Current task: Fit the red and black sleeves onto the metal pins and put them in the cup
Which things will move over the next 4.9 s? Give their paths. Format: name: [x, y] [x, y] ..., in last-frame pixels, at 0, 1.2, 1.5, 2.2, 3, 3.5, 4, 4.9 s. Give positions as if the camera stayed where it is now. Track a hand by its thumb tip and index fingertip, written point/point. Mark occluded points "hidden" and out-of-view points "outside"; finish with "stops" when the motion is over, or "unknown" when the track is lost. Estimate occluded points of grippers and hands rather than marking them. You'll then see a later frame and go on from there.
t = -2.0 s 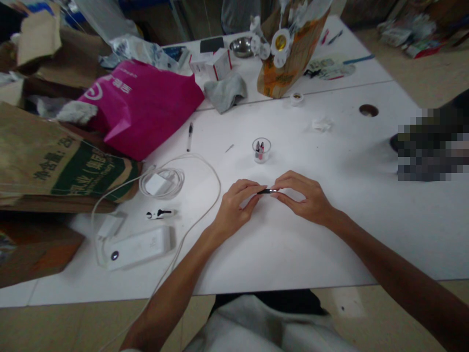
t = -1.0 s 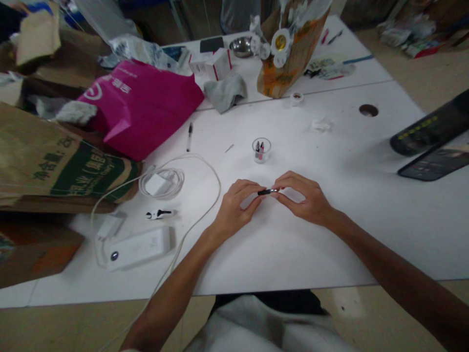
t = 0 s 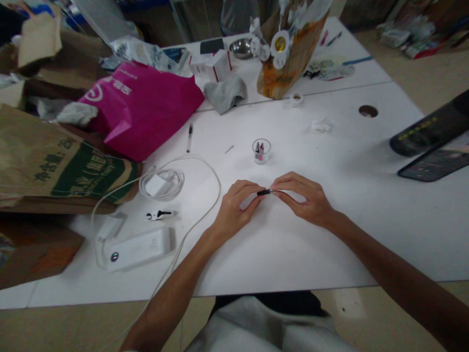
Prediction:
black sleeve with metal pin: [265, 193] [236, 178] [226, 170] [240, 173] stops
left hand: [264, 198]/[268, 191] [243, 182]/[240, 180] [233, 176]/[229, 172] [243, 181]/[243, 174] [244, 180]/[241, 174] [244, 181]/[248, 176] [244, 181]/[246, 175] [246, 182]/[242, 174]
right hand: [275, 195]/[271, 192] [241, 177]/[243, 180] [230, 160]/[228, 169] [246, 162]/[246, 172] [247, 164]/[245, 171] [249, 163]/[248, 177] [251, 163]/[248, 175] [252, 166]/[250, 174]

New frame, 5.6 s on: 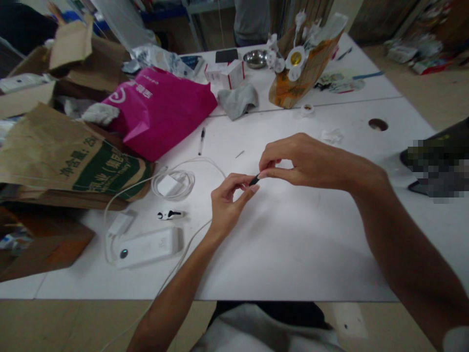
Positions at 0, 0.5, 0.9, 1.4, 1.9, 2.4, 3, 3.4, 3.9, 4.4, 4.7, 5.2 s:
black sleeve with metal pin: [254, 181] [253, 181] [255, 177] [260, 175] [286, 143] [281, 149] [274, 154] stops
right hand: [266, 174]/[267, 181] [263, 174]/[268, 181] [269, 166]/[264, 177] [271, 163]/[266, 170] [299, 135]/[292, 140] [282, 142]/[279, 144] [277, 150]/[274, 151] [277, 152]/[274, 153] [278, 152]/[275, 154] stops

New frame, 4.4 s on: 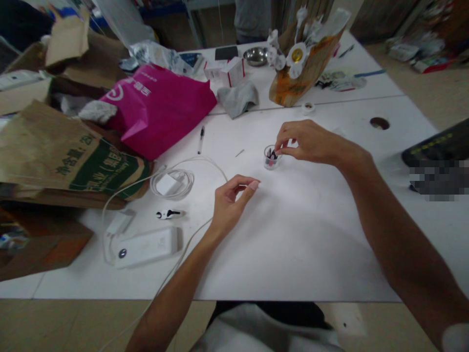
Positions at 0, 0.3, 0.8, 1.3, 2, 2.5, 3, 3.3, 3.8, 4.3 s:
left hand: [260, 183]/[259, 185] [260, 183]/[260, 186] [260, 183]/[259, 186] [240, 173]/[243, 189] [237, 167]/[225, 194] [241, 168]/[226, 194] [241, 169]/[227, 195] [240, 167]/[226, 194] [211, 162]/[224, 196] [204, 170]/[226, 200]
right hand: [279, 151]/[275, 153] [277, 150]/[275, 153] [279, 148]/[277, 151] [299, 108]/[313, 130] [335, 146]/[331, 173] [330, 147]/[331, 173] [330, 147]/[331, 173] [330, 148]/[331, 173] [353, 146]/[334, 176] [365, 149]/[332, 177]

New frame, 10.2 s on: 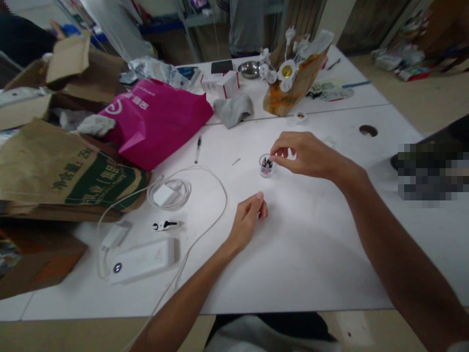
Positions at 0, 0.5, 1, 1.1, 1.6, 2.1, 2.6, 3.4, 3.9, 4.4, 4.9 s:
left hand: [262, 192]/[263, 218] [264, 192]/[264, 219] [264, 192]/[264, 219] [264, 192]/[265, 219] [264, 193]/[265, 219] [264, 192]/[264, 220] [256, 187]/[247, 210] [256, 187]/[243, 209] [259, 188]/[246, 210] stops
right hand: [272, 159]/[273, 160] [271, 163]/[270, 163] [272, 161]/[271, 162] [272, 161]/[271, 162] [275, 158]/[275, 159] [277, 154]/[279, 157] [290, 130]/[312, 143] [283, 139]/[308, 146] [285, 138]/[303, 146] [271, 159]/[270, 160] [270, 163]/[270, 165]

